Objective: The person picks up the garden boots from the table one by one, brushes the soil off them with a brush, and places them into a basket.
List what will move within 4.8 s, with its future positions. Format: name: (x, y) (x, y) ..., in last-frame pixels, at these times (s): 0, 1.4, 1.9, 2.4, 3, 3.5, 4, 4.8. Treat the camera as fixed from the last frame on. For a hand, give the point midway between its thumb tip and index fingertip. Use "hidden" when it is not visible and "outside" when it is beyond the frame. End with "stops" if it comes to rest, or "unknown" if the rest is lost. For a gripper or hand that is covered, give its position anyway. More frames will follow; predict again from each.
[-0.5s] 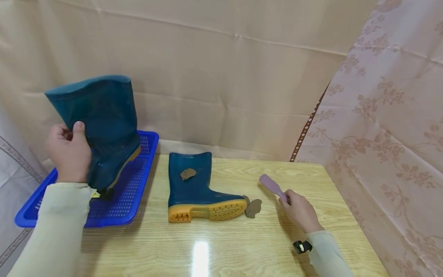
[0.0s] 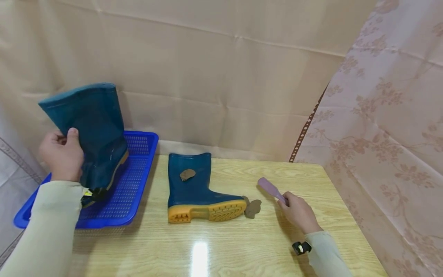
teal rubber boot with yellow sole: (96, 138) (82, 152) (93, 153) (81, 151) (89, 151) stops
purple hand brush: (273, 192) (271, 191) (270, 190) (271, 188) (271, 183) (270, 179) (264, 172) (263, 172)
left hand: (74, 133) (46, 136) (69, 137) (48, 144) (50, 136) (83, 122) (172, 139) (183, 164)
right hand: (281, 203) (277, 203) (276, 200) (278, 199) (277, 195) (276, 191) (270, 185) (270, 184)

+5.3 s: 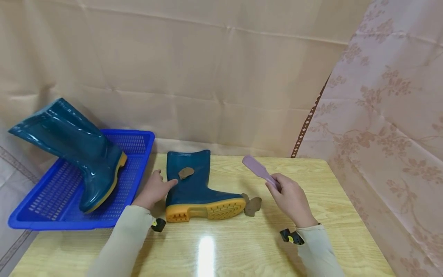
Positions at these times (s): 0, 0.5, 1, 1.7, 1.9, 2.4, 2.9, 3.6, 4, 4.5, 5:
teal rubber boot with yellow sole: (196, 190) (196, 190) (196, 190) (195, 189) (194, 188) (190, 183) (184, 171) (198, 162) (204, 164) stops
purple hand brush: (260, 172) (261, 172) (260, 173) (260, 173) (258, 174) (258, 175) (258, 175) (241, 172) (222, 170) (223, 169) (225, 165)
flat brown soil clump: (186, 173) (186, 172) (186, 172) (185, 171) (185, 170) (182, 165) (176, 155) (196, 154) (200, 161) stops
left hand: (168, 175) (172, 179) (177, 179) (180, 175) (179, 174) (179, 169) (168, 155) (187, 153) (194, 161) (184, 152) (185, 155)
right hand: (268, 183) (268, 183) (267, 184) (267, 184) (266, 185) (266, 185) (265, 185) (249, 183) (232, 179) (232, 178) (234, 175)

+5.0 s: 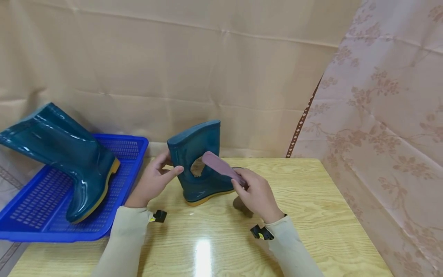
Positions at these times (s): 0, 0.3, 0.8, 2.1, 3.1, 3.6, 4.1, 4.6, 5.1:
flat brown soil clump: (197, 167) (194, 167) (194, 168) (192, 173) (208, 276) stops

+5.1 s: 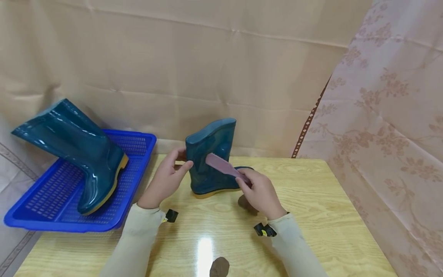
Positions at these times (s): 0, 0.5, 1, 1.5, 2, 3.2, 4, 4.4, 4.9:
purple hand brush: (226, 167) (217, 169) (223, 169) (219, 168) (220, 167) (217, 163) (224, 168) (215, 169) (223, 172)

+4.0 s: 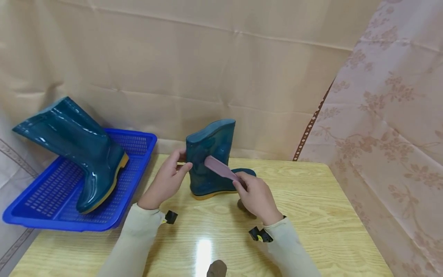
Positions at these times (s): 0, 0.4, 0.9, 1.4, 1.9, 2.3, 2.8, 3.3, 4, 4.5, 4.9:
teal rubber boot with yellow sole: (213, 163) (212, 163) (211, 163) (211, 164) (212, 163) (212, 164) (211, 164) (207, 164) (193, 162) (182, 157) (177, 152)
left hand: (192, 157) (190, 156) (189, 155) (191, 157) (191, 157) (193, 161) (190, 157) (180, 151) (167, 147) (154, 144) (154, 143)

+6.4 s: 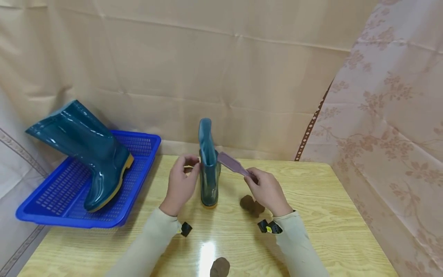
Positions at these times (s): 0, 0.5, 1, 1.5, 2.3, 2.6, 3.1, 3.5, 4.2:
teal rubber boot with yellow sole: (209, 166) (209, 167) (207, 173) (203, 172) (203, 173) (208, 170) (212, 175) stops
purple hand brush: (235, 165) (234, 167) (242, 165) (255, 151) (230, 164) (232, 161) (233, 161) (234, 158) (229, 158)
left hand: (202, 161) (208, 152) (206, 158) (198, 154) (190, 161) (196, 161) (203, 168) (200, 159) (203, 163)
right hand: (244, 177) (244, 177) (248, 175) (261, 163) (240, 174) (242, 173) (242, 172) (243, 168) (238, 169)

